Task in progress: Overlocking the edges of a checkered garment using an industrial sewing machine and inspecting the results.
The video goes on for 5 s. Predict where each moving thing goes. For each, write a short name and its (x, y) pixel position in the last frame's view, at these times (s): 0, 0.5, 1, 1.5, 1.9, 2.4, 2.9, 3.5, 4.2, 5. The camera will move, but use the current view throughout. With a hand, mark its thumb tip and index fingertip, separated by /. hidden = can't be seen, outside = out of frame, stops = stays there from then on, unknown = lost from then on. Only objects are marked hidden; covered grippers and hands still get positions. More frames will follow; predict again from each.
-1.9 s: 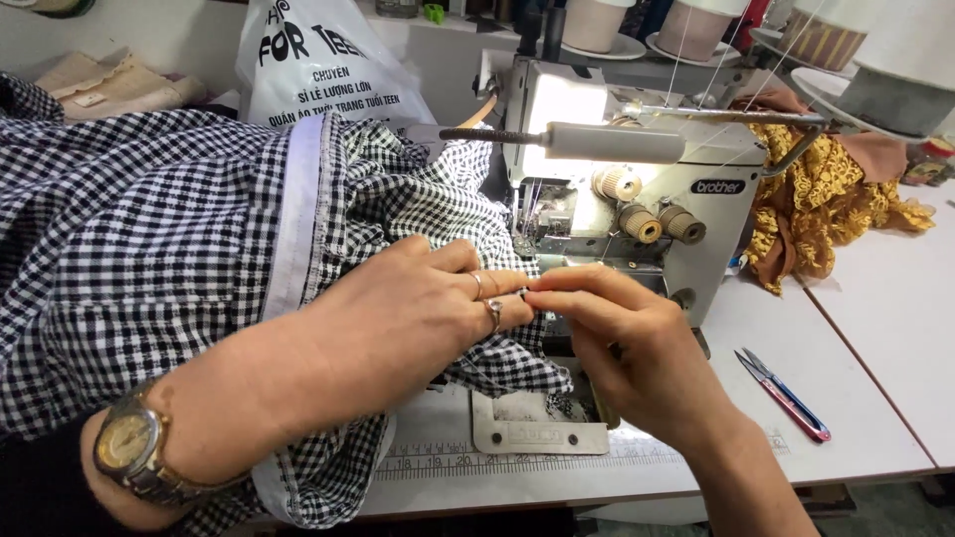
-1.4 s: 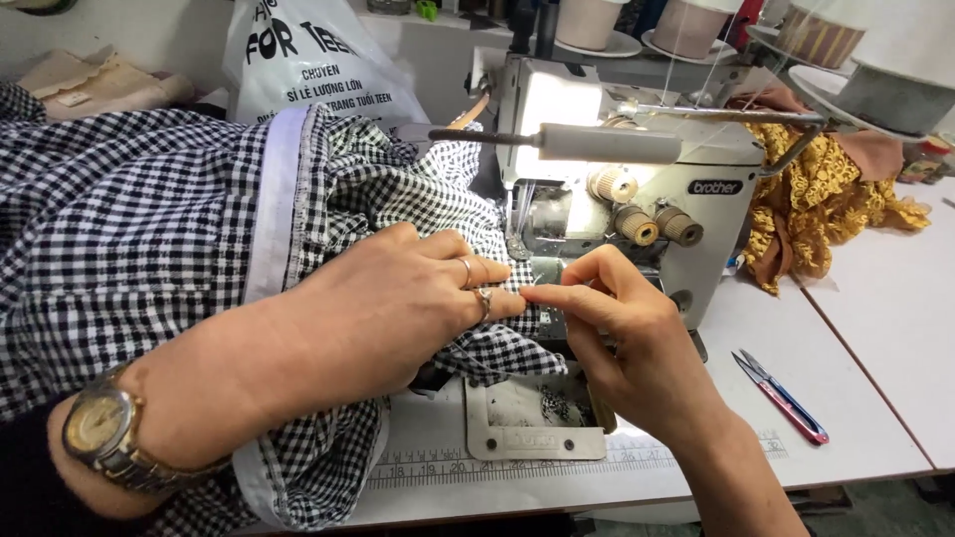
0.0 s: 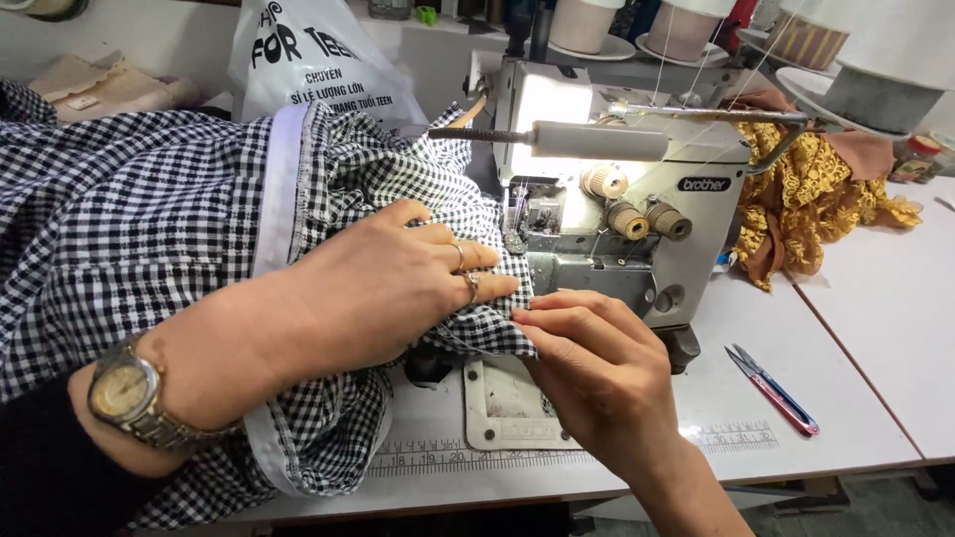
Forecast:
black-and-white checkered garment: (231, 239) (240, 236) (246, 230) (216, 270) (213, 278) (214, 282) (212, 291) (210, 288) (215, 285) (203, 297)
red and blue thread snips: (773, 389) (773, 389) (773, 389) (773, 389) (773, 389) (773, 389) (773, 389) (773, 389) (773, 389) (758, 364)
left hand: (438, 289)/(517, 284) (456, 285)/(511, 272) (450, 262)/(532, 262) (455, 329)/(471, 295) (428, 286)/(417, 304) (440, 302)/(447, 318) (505, 376)/(502, 394) (433, 437)/(447, 460) (430, 367)/(416, 376) (465, 353)/(434, 361)
right hand: (522, 346)/(517, 335) (519, 337)/(517, 333) (528, 319)/(524, 314) (535, 322)/(515, 306) (535, 325)/(519, 315) (535, 322)/(520, 312) (538, 321)/(526, 317) (534, 331)/(514, 304) (571, 319)/(565, 263) (761, 379)/(760, 365)

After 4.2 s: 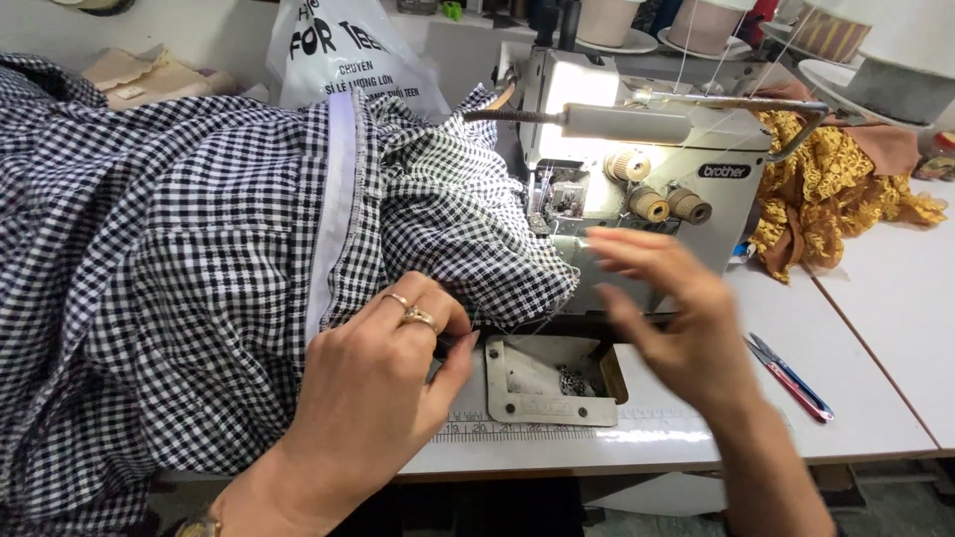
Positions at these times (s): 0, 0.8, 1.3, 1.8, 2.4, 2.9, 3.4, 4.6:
black-and-white checkered garment: (275, 251) (263, 261) (256, 267) (248, 271) (252, 267) (276, 262) (276, 262) (302, 216)
red and blue thread snips: (791, 377) (777, 352) (572, 371) (519, 344) (514, 342) (767, 295) (780, 360) (780, 360)
left hand: (465, 335)/(454, 341) (498, 321)/(469, 329) (466, 340)/(463, 347) (465, 333)/(461, 336) (462, 346)/(459, 349) (505, 379)/(476, 389) (474, 357)/(512, 277) (470, 302)/(537, 253)
right hand: (598, 295)/(594, 240) (780, 366)/(779, 354) (600, 366)/(534, 347) (542, 334)/(552, 388) (510, 336)/(537, 378) (775, 296)/(756, 315) (684, 318)/(716, 291) (570, 291)/(552, 283)

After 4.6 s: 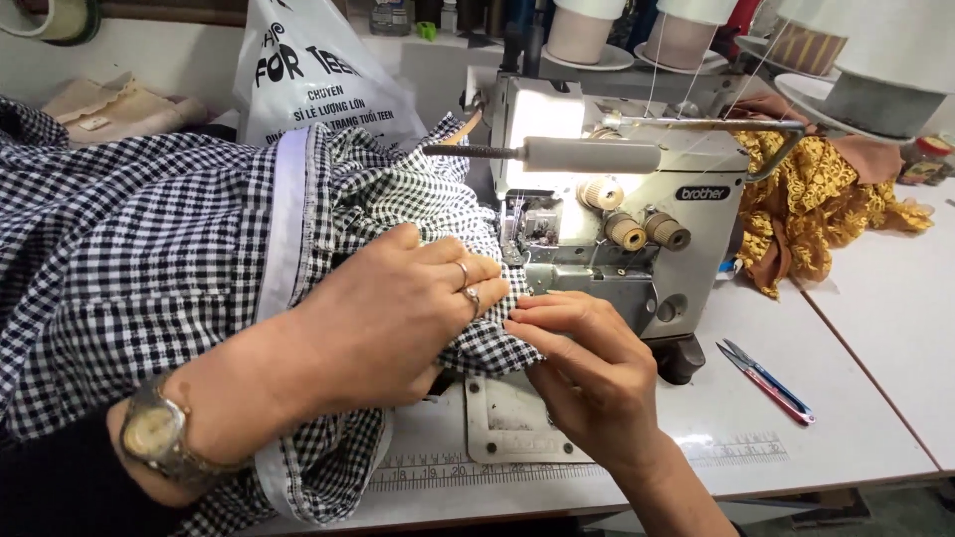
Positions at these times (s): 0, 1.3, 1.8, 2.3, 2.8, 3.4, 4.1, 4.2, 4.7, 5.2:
black-and-white checkered garment: (233, 268) (235, 266) (228, 271) (227, 255) (197, 266) (144, 332) (42, 314) (105, 349) (95, 366) (94, 351)
left hand: (431, 347)/(500, 292) (424, 301)/(524, 287) (416, 305)/(512, 294) (422, 311)/(473, 291) (445, 239)/(431, 227) (346, 490)/(377, 451) outside (57, 204)/(50, 213) (400, 362)/(422, 290) (436, 390)/(388, 281)
right hand: (533, 338)/(511, 330) (519, 339)/(519, 332) (527, 335)/(507, 312) (533, 313)/(506, 291) (543, 309)/(507, 286) (388, 356)/(388, 351) (536, 268)/(541, 267) (505, 318)/(507, 312) (487, 344)/(490, 340) (429, 390)/(398, 373)

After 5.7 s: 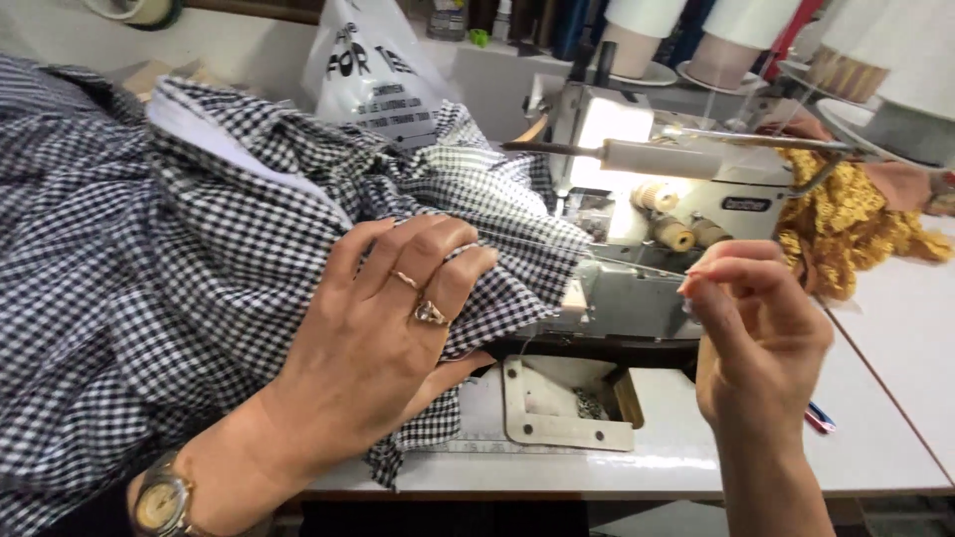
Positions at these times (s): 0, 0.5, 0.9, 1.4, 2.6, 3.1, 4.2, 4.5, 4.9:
black-and-white checkered garment: (261, 276) (227, 286) (193, 313) (207, 323) (132, 330) (250, 275) (328, 292) (297, 276) (325, 286)
red and blue thread snips: (818, 416) (818, 416) (818, 416) (799, 396) hidden (830, 321) (813, 410) stops
left hand: (491, 363)/(489, 258) (529, 337)/(538, 334) (360, 107)/(384, 118) (353, 251)/(337, 220) (314, 197)/(312, 208) (685, 368)/(658, 370) (536, 363)/(568, 272) (460, 253)/(505, 252) (552, 360)/(547, 274)
right hand: (682, 288)/(693, 286) (643, 363)/(631, 346) (787, 400)/(796, 367) (801, 399)/(803, 385) (362, 220)/(370, 215) (816, 329)/(809, 313) (591, 331)/(584, 296) (589, 335)/(570, 308) (643, 314)/(632, 300)

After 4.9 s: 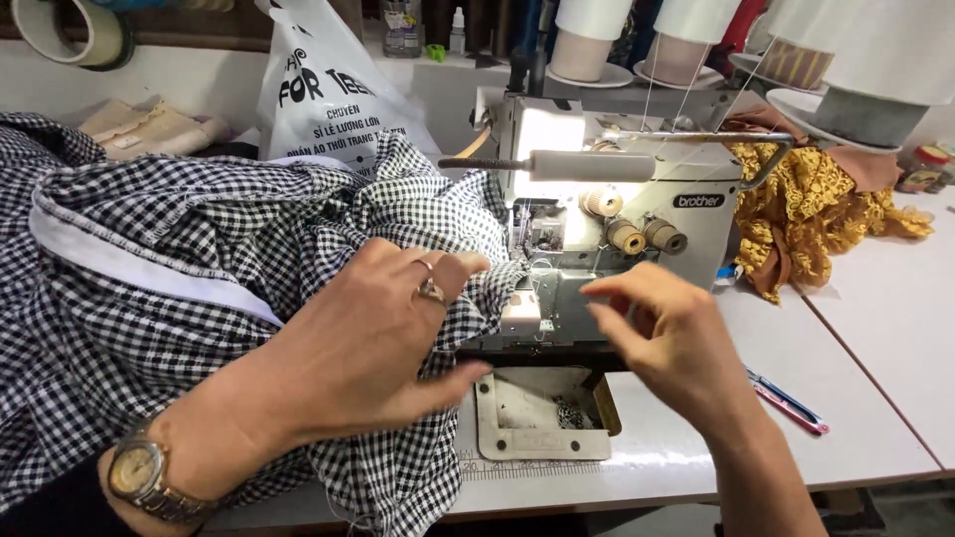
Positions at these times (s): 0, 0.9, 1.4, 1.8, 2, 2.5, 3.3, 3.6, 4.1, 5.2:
black-and-white checkered garment: (231, 313) (238, 304) (248, 290) (242, 285) (248, 280) (264, 264) (265, 273) (265, 294) (263, 322) (264, 291)
left hand: (491, 366)/(482, 280) (443, 354)/(511, 291) (454, 360)/(518, 283) (457, 358)/(513, 285) (456, 354)/(515, 282) (453, 341)/(529, 268) (471, 364)/(517, 266) (474, 334)/(472, 311) (534, 377)/(523, 384) (519, 339)/(530, 293)
right hand: (590, 311)/(579, 298) (535, 336)/(518, 327) (540, 346)/(522, 342) (539, 341)/(519, 341) (543, 337)/(515, 329) (540, 328)/(517, 315) (534, 321)/(514, 287) (538, 324)/(514, 283) (539, 361)/(529, 328) (548, 338)/(520, 328)

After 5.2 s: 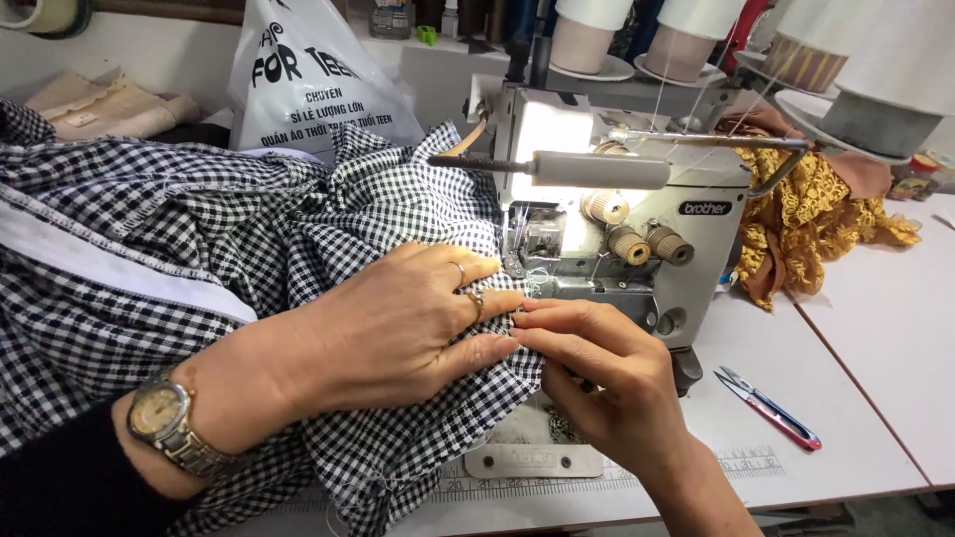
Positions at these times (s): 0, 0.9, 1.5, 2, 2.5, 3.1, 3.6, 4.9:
black-and-white checkered garment: (231, 295) (234, 289) (236, 295) (240, 286) (233, 293) (238, 291) (236, 264) (202, 281)
left hand: (516, 351)/(527, 299) (489, 334)/(521, 291) (513, 328)/(520, 288) (487, 315)/(521, 282) (488, 325)/(521, 283) (483, 337)/(525, 299) (474, 306)/(542, 289) (477, 308)/(512, 308)
right hand: (546, 349)/(517, 338) (532, 351)/(541, 302) (537, 365)/(517, 356) (534, 349)/(517, 339) (515, 369)/(511, 346) (539, 371)/(519, 362) (537, 336)/(521, 330) (492, 427)/(473, 392)

